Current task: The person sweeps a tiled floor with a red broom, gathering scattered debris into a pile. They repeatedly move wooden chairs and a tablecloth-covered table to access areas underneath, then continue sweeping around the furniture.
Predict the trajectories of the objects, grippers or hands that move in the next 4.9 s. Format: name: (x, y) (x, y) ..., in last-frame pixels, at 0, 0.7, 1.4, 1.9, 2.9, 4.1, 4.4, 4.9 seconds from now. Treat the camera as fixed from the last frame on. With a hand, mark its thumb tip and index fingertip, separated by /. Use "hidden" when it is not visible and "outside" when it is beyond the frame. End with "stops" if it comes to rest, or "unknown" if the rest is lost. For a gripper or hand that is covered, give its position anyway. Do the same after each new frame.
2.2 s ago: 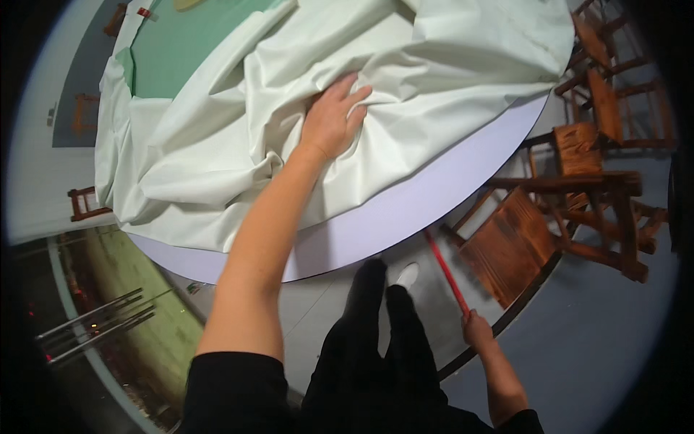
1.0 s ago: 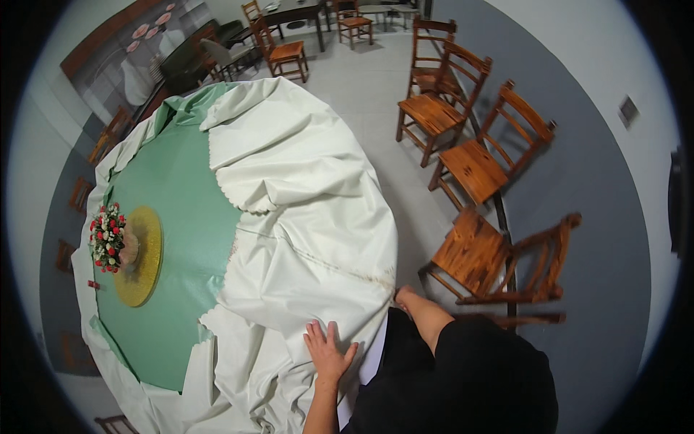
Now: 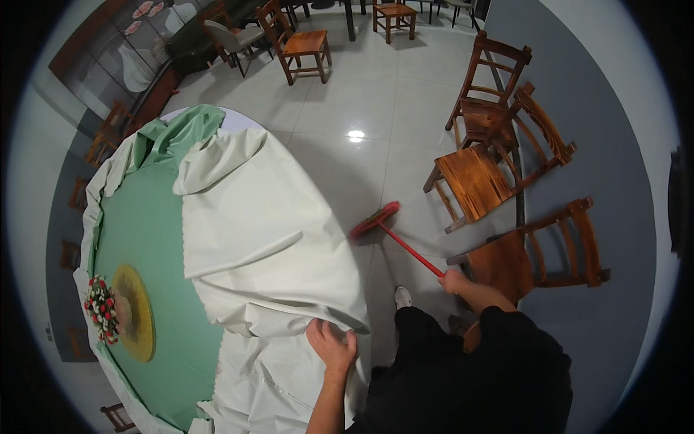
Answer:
red broom: (403, 244) (354, 176) (325, 160) (359, 173) (375, 226) (257, 134) (325, 123) (227, 125)
left hand: (349, 330)/(327, 319) (286, 186)/(254, 184) (297, 191)/(274, 205) (298, 182)/(261, 187) (290, 180)/(260, 173) (305, 174)/(272, 177) (261, 117)/(242, 123) (185, 127)/(170, 134)
right hand: (439, 278)/(447, 280) (403, 187)/(406, 189) (370, 152)/(370, 153) (426, 151)/(421, 151) (432, 210)/(439, 210) (292, 138)/(299, 142) (367, 108)/(379, 109) (257, 121)/(263, 122)

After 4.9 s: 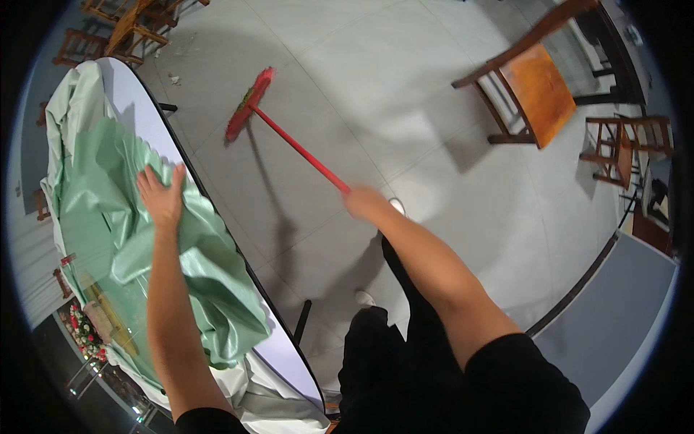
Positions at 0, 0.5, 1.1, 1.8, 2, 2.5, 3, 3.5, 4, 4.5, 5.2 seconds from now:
red broom: (291, 141) (289, 157) (321, 110) (228, 65) (202, 61) (165, 39) (188, 113) (171, 114) (159, 115) (207, 90) (140, 55)
left hand: (182, 170)/(146, 165) (191, 180)/(153, 175) (204, 185)/(165, 180) (118, 68)/(100, 79) stops
right hand: (347, 199)/(354, 208) (358, 204)/(369, 208) (397, 157)/(408, 159) (267, 73)/(277, 82) (228, 68)/(237, 76) (193, 27)/(201, 31) (222, 103)/(228, 108) (201, 106)/(208, 107) (180, 125)/(188, 130) (255, 58)/(270, 61) (166, 42)/(175, 41)

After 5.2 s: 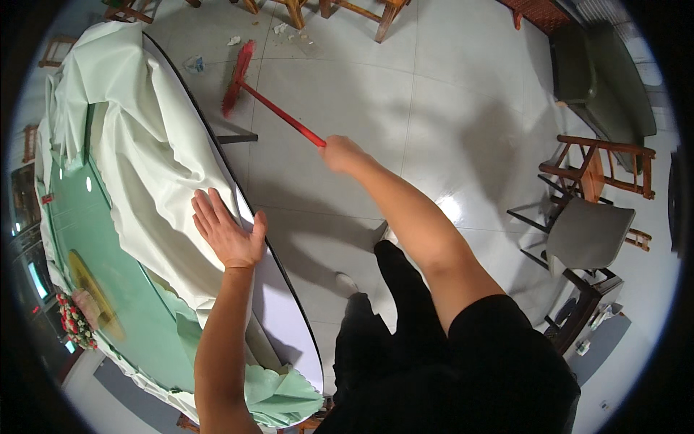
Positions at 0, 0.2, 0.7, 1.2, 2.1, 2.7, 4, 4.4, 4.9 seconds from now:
red broom: (273, 109) (331, 151) (405, 162) (359, 138) (467, 218) (391, 110) (455, 86) (532, 92) (498, 15)
left hand: (261, 214)/(211, 189) (261, 212)/(212, 189) (263, 218)/(214, 191) (260, 214)/(213, 189) (251, 213)/(208, 189) (247, 210)/(206, 189) (232, 218)/(197, 211) (356, 295)/(341, 311) (500, 65)/(474, 61)
right hand: (322, 148)/(332, 157) (408, 221)/(416, 222) (477, 228)/(483, 228) (437, 201)/(448, 207) (506, 288)/(507, 299) (461, 169)/(465, 177) (514, 133)/(517, 142) (586, 134)/(589, 142) (542, 45)/(546, 54)

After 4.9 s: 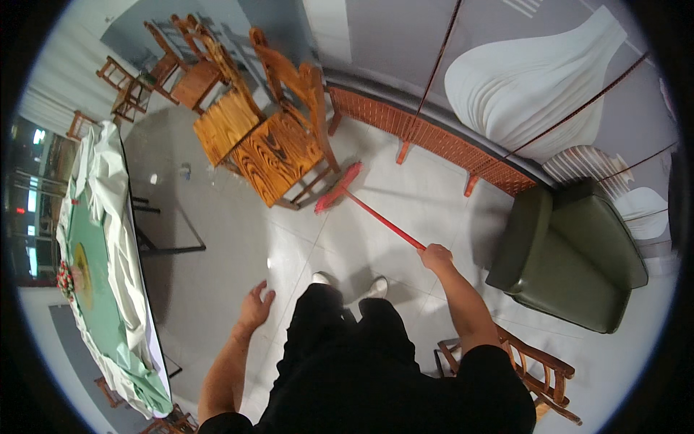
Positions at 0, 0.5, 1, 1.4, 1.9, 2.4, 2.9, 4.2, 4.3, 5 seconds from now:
red broom: (374, 213) (394, 225) (422, 222) (394, 187) (367, 198) (266, 196) (288, 213) (333, 146) (331, 145) (290, 146)
wooden chair with dark-grained seat: (284, 141) (283, 139) (248, 145) (263, 269) (362, 361) (381, 370) (363, 376) stops
light yellow wooden chair: (228, 117) (228, 117) (228, 117) (228, 117) (228, 117) (228, 117) (228, 117) (190, 134) (187, 138) (260, 285)
left hand: (271, 293)/(262, 282) (270, 92)/(275, 101) (220, 113)/(235, 112) (218, 299)/(247, 278) (378, 389)/(401, 382) (415, 404)/(433, 403) (272, 361)/(281, 365) (140, 119)/(163, 116) (135, 131)/(158, 126) (283, 319)/(305, 323)
right hand: (419, 248)/(431, 255) (425, 281)/(428, 285) (479, 268)/(486, 273) (456, 203)/(463, 205) (432, 199)/(444, 198) (319, 203)/(333, 205) (336, 212)/(346, 210) (391, 150)/(402, 153) (387, 151)/(397, 154) (332, 140)/(348, 142)

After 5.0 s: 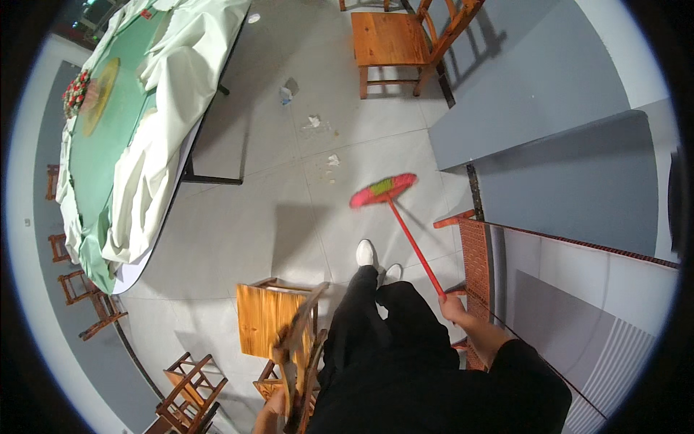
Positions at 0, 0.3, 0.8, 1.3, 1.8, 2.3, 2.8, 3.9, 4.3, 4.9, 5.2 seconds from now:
red broom: (410, 239) (390, 174) (380, 234) (338, 262) (314, 134) (274, 254) (267, 141) (232, 179) (252, 107) (209, 126) (214, 123)
light yellow wooden chair: (282, 331) (284, 343) (300, 339) stops
left hand: (286, 382)/(296, 388) (295, 413)/(300, 418) (235, 315)/(219, 305) (206, 132)/(205, 100) (205, 130)/(204, 100) (208, 130)/(206, 100) (209, 129)/(207, 99) (200, 133)/(198, 101) (195, 136)/(193, 101) (174, 141)/(174, 112) (170, 141)/(167, 111)
right hand: (439, 293)/(443, 301) (416, 232)/(419, 244) (407, 287)/(413, 296) (343, 336)/(348, 348) (315, 189)/(317, 200) (268, 320)/(274, 331) (251, 202)/(251, 212) (214, 225)/(214, 237) (230, 149)/(231, 152) (206, 155)/(207, 156) (214, 158)/(217, 160)

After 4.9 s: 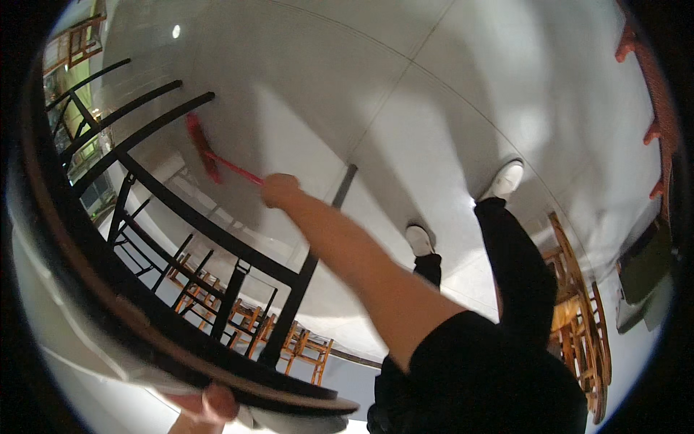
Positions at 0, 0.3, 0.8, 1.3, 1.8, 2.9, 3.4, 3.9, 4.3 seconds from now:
red broom: (230, 165) (233, 151) outside (461, 127) (446, 36) (607, 138) hidden hidden hidden
left hand: (212, 380)/(136, 334) (206, 378)/(134, 335) (226, 340)/(112, 290) (234, 328)/(123, 289) (238, 335)/(123, 289) (245, 316)/(137, 272) (161, 343)/(103, 296) unknown
right hand: (273, 202)/(276, 197) (288, 188)/(294, 184) (578, 131)/(580, 149) (529, 262)/(530, 259) (577, 219)/(567, 224) (618, 265)/(616, 270) unknown

